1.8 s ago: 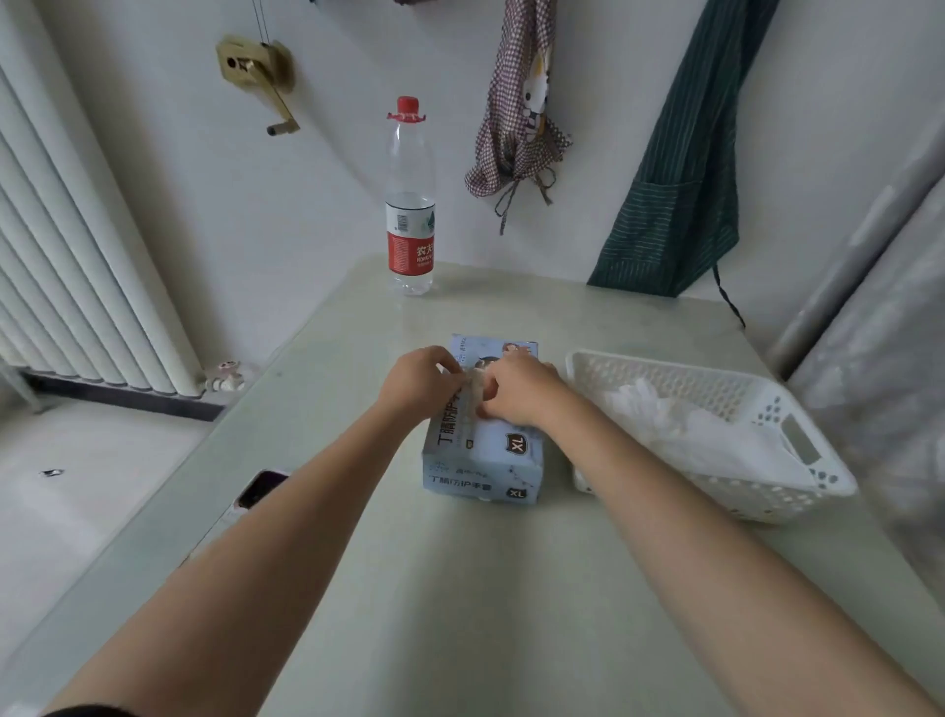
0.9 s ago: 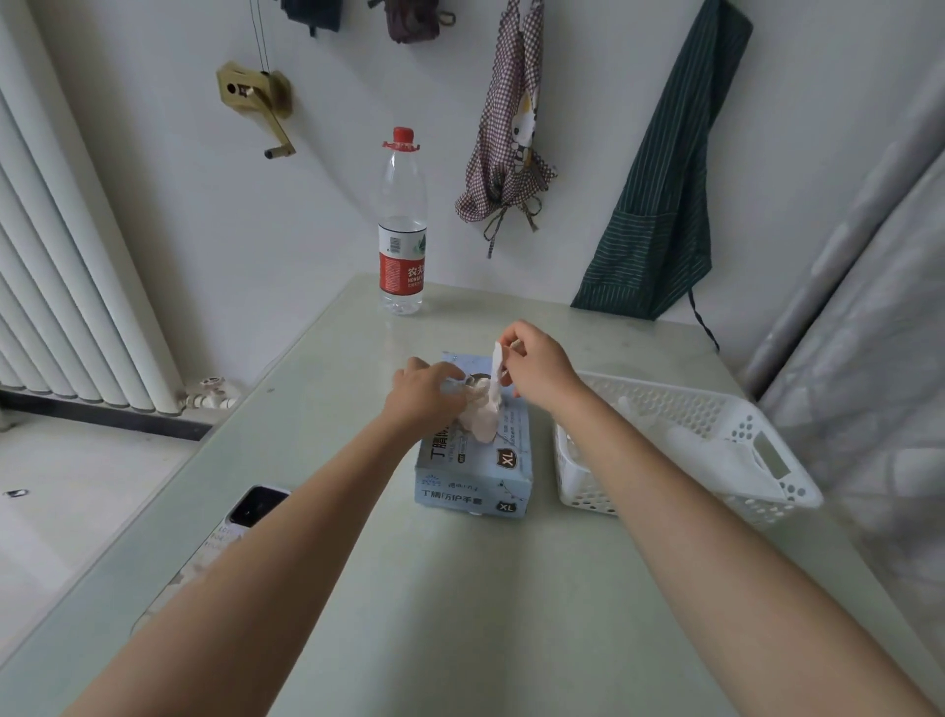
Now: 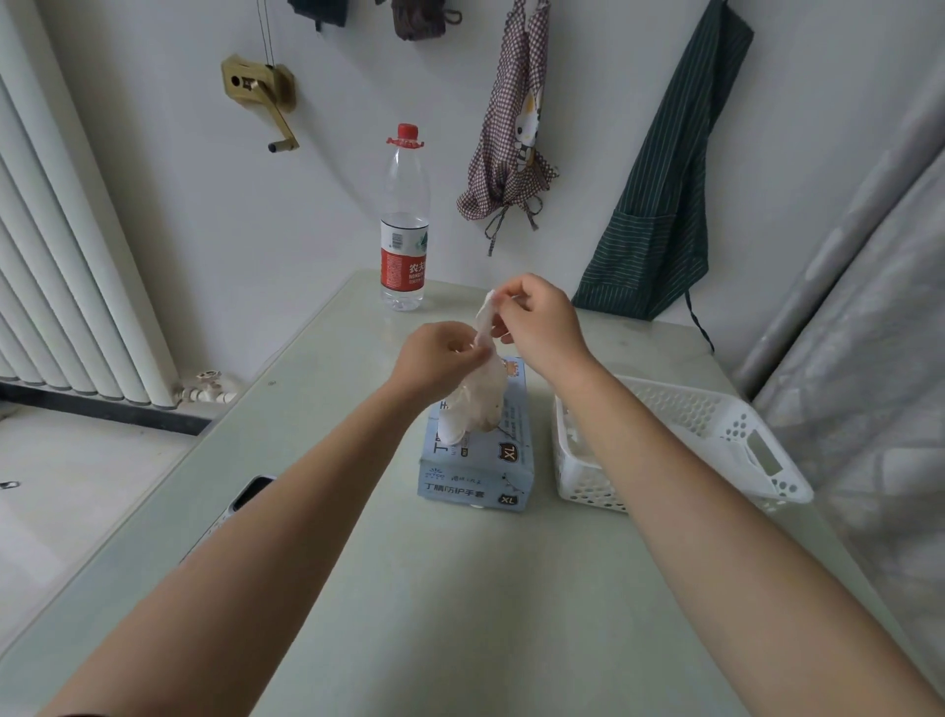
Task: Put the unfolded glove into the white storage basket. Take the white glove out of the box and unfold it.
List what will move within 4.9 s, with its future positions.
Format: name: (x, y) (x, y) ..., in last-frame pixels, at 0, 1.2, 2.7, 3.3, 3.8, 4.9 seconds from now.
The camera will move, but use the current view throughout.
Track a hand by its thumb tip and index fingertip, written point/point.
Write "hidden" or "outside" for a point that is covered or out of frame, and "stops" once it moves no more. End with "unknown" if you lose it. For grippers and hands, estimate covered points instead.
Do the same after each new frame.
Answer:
white disposable glove: (478, 377) (530, 382) (576, 407) (548, 377) (636, 420) (684, 443)
left hand: (490, 343)/(478, 364) (551, 343)/(518, 359) (554, 366)/(561, 342) (531, 340)/(514, 342) (593, 370)/(598, 355) (499, 376)/(490, 364)
right hand: (507, 296)/(497, 300) (530, 296)/(535, 320) (592, 322)/(601, 327) (618, 339)/(608, 345) (713, 394)/(707, 404) (557, 366)/(551, 377)

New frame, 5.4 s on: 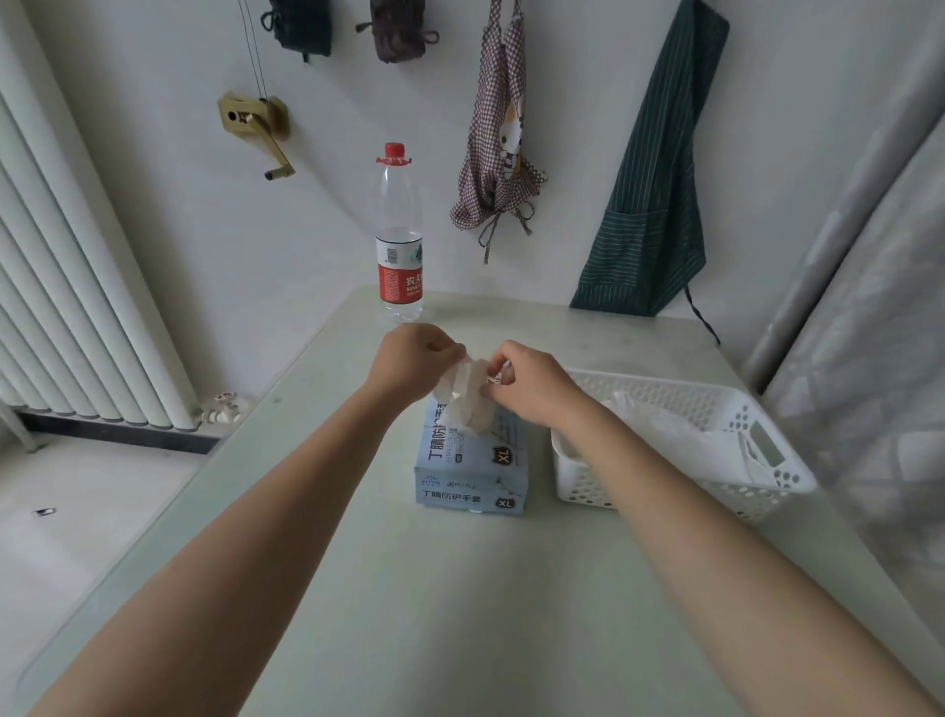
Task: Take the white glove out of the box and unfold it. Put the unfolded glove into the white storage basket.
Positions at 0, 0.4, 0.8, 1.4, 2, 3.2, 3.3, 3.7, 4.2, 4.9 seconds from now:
white disposable glove: (467, 390) (484, 391) (467, 363) (463, 361) (504, 361) (538, 378) (560, 388) (638, 429) (665, 439) (668, 440)
white disposable glove: hidden hidden hidden hidden hidden hidden hidden hidden (498, 396) (484, 413)
left hand: (459, 343)/(456, 354) (496, 344)/(475, 349) (450, 316)/(453, 318) (421, 313)/(435, 313) (522, 317)/(515, 305) (529, 332)/(520, 334) (550, 344)/(538, 344) (610, 384)/(618, 379) (651, 468)/(644, 416) (476, 393)/(467, 389)
right hand: (481, 386)/(489, 373) (493, 345)/(503, 355) (512, 334)/(505, 327) (491, 368)/(493, 362) (504, 304)/(511, 301) (616, 330)/(614, 339) (632, 340)/(642, 357) (724, 388)/(724, 404) (745, 412)/(744, 402) (497, 410)/(517, 423)

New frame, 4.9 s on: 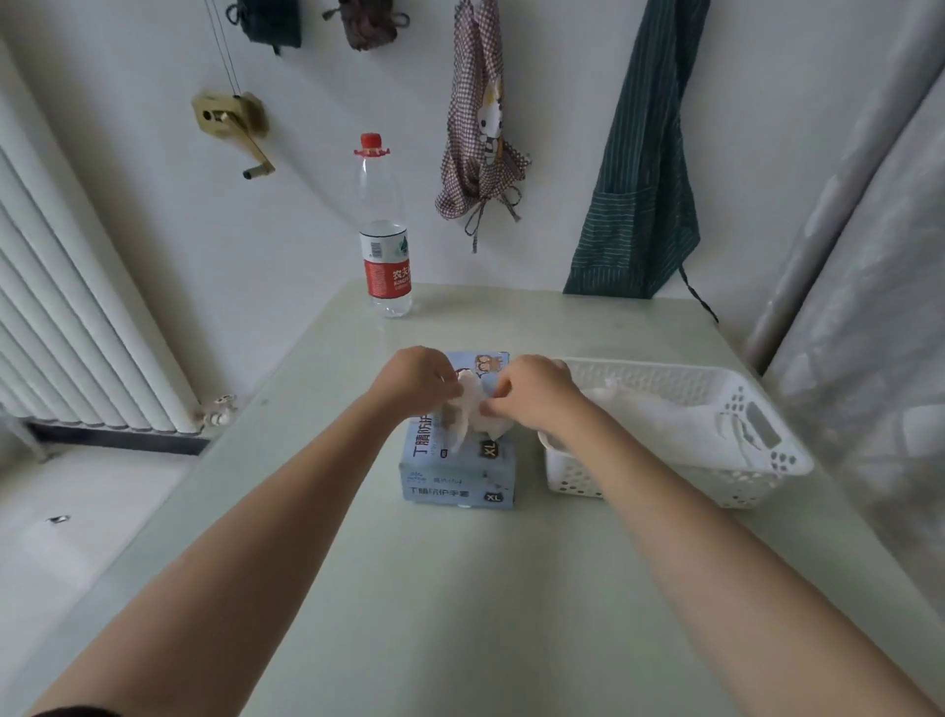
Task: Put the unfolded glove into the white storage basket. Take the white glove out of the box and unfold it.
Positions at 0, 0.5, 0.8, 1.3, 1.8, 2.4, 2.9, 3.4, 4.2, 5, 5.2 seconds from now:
white disposable glove: (468, 407) (473, 378) (491, 332) (501, 381) (471, 359) (527, 379) (509, 360) (606, 396) (637, 422) (637, 422) hidden
left hand: (461, 386)/(452, 382) (468, 412)/(462, 399) (418, 343)/(431, 343) (481, 353)/(484, 364) (467, 319)/(454, 291) (501, 334)/(511, 332) (487, 308)/(483, 317) (548, 360)/(567, 345) (571, 346)/(574, 353) (450, 396)/(457, 387) (468, 381)/(464, 373)
right hand: (482, 402)/(503, 415) (488, 318)/(484, 319) (513, 279)/(505, 278) (527, 294)/(524, 286) (490, 363)/(469, 311) (529, 266)/(560, 282) (586, 318)/(589, 330) (698, 358)/(696, 365) (647, 360)/(638, 363) (471, 374)/(470, 385) (477, 324)/(481, 334)

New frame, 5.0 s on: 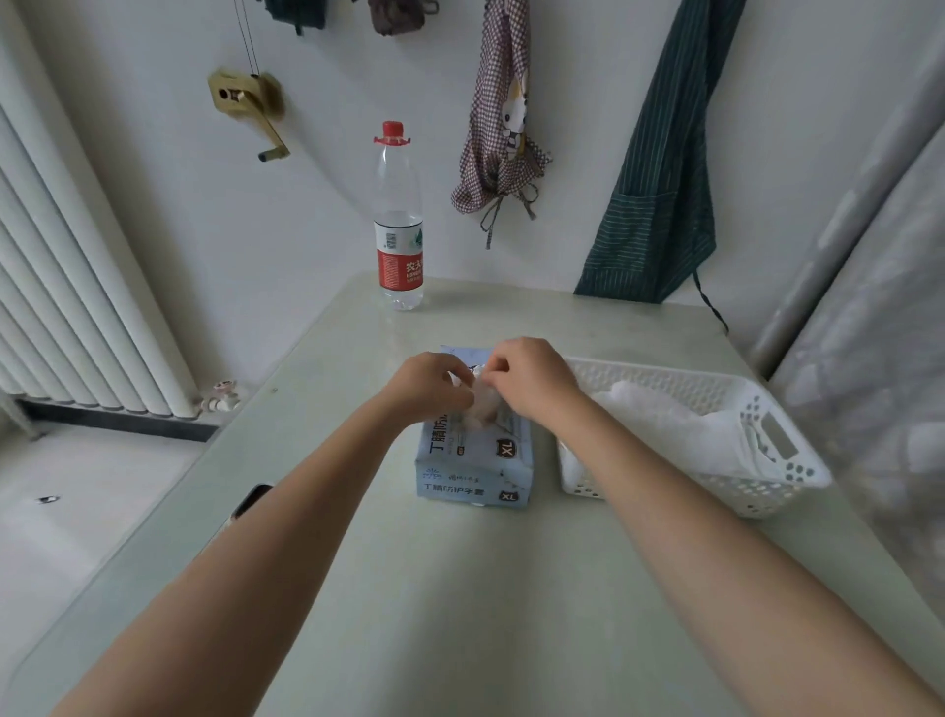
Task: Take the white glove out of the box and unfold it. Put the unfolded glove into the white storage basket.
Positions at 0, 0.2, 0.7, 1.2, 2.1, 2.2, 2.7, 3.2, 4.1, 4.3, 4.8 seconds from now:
white disposable glove: (480, 402) (481, 388) (499, 375) (514, 340) (538, 394) (542, 401) (591, 367) (593, 400) (734, 427) (755, 443) (685, 430)
left hand: (469, 393)/(475, 385) (489, 379)/(484, 370) (503, 348)/(493, 343) (482, 303)/(493, 313) (532, 328)/(539, 302) (547, 345)/(548, 312) (513, 300)/(536, 306) (495, 342)/(514, 347) (633, 369)/(644, 355) (695, 436)/(683, 408) (574, 356)/(576, 361)
right hand: (491, 372)/(489, 383) (502, 322)/(505, 331) (529, 268)/(527, 275) (510, 345)/(506, 343) (523, 335)/(517, 339) (524, 337)/(522, 336) (581, 289)/(594, 298) (593, 288)/(609, 296) (751, 393)/(749, 394) (771, 406)/(762, 395) (647, 365)/(643, 369)

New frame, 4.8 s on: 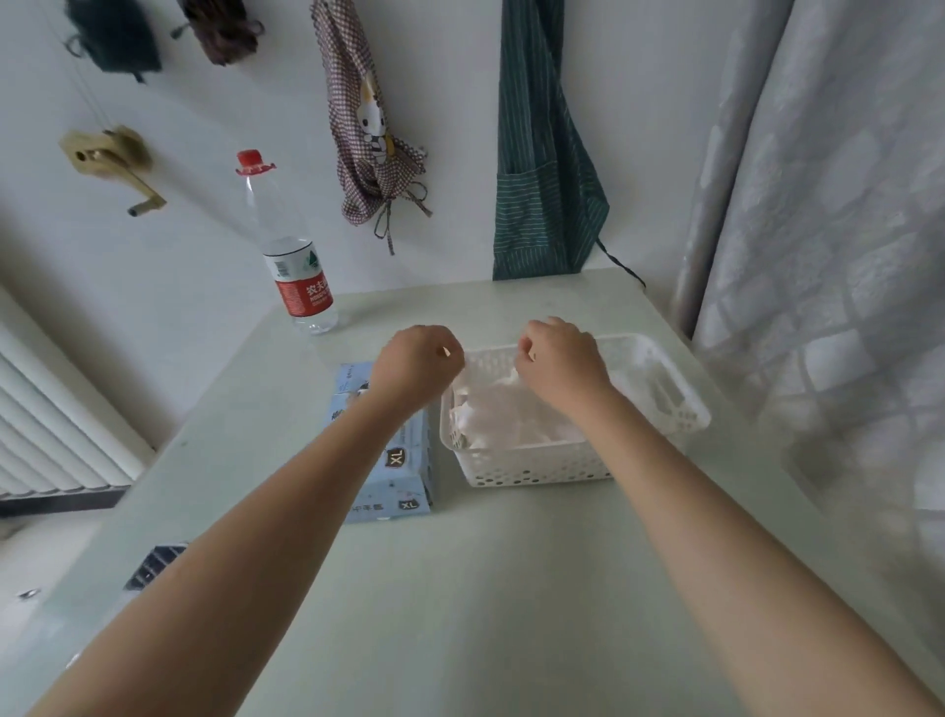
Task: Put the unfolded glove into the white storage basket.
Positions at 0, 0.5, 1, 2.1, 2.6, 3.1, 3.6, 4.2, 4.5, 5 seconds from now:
white disposable glove: (375, 408) (369, 411) (356, 398) (351, 379) (367, 377) (394, 342) (377, 397) (403, 378) (435, 382) (484, 373)
left hand: (457, 350)/(462, 355) (359, 390)/(356, 401) (356, 341)/(359, 344) (352, 321)/(354, 332) (352, 361)/(362, 349) (383, 366)/(373, 343) (330, 332)/(338, 348) (358, 340)/(380, 335) (419, 372)/(435, 370) (458, 335)/(454, 337)
right hand: (529, 345)/(528, 349) (387, 394)/(381, 395) (369, 371)/(365, 369) (376, 339)/(384, 325) (383, 334)/(398, 350) (416, 284)/(410, 294) (412, 311)/(420, 297) (399, 332)/(402, 338) (435, 279)/(458, 293) (557, 345)/(544, 345)

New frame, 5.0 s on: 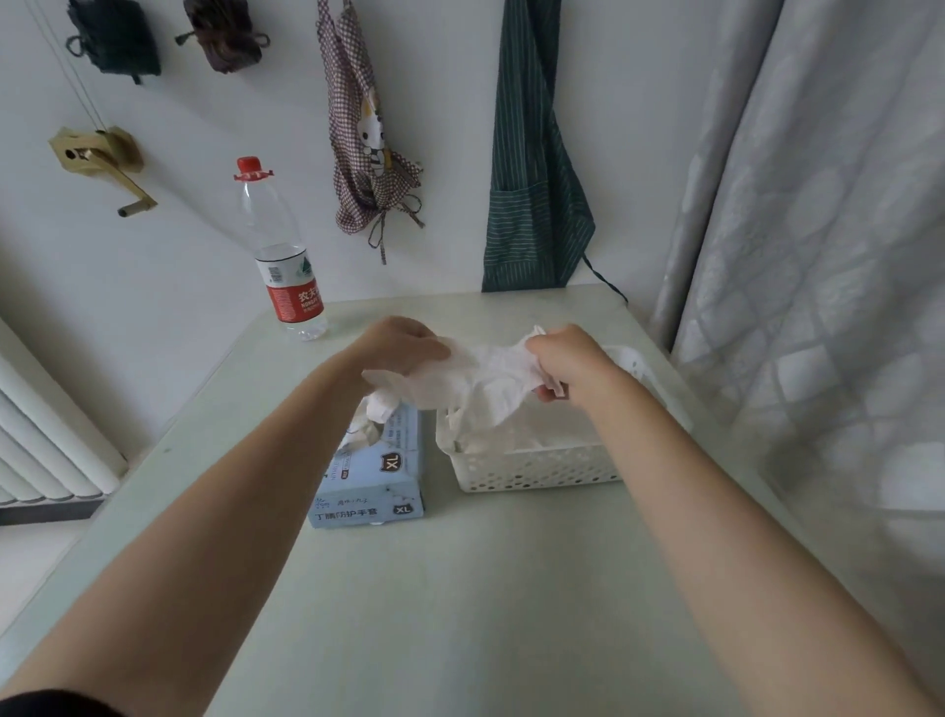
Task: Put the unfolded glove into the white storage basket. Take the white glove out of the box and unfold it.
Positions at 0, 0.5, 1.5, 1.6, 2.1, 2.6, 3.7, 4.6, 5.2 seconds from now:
white disposable glove: (470, 380) (542, 414) (557, 409) (557, 409) hidden hidden hidden hidden hidden
white disposable glove: (362, 429) (362, 429) (362, 429) (356, 416) (348, 409) (355, 385) (364, 376) (391, 400) (460, 382)
left hand: (445, 344)/(441, 346) (556, 386)/(546, 371) (366, 382)/(363, 376) (351, 403)/(344, 389) (325, 377)/(331, 382) (343, 402)/(348, 382) (318, 327)/(321, 337) (367, 361)/(394, 335) (436, 356)/(423, 366)
right hand: (540, 354)/(527, 354) (607, 357)/(609, 358) (420, 369)/(419, 375) (379, 386)/(383, 386) (371, 370)/(368, 379) (368, 347)/(360, 346) (417, 315)/(413, 308) (409, 363)/(405, 368) (496, 316)/(488, 314)

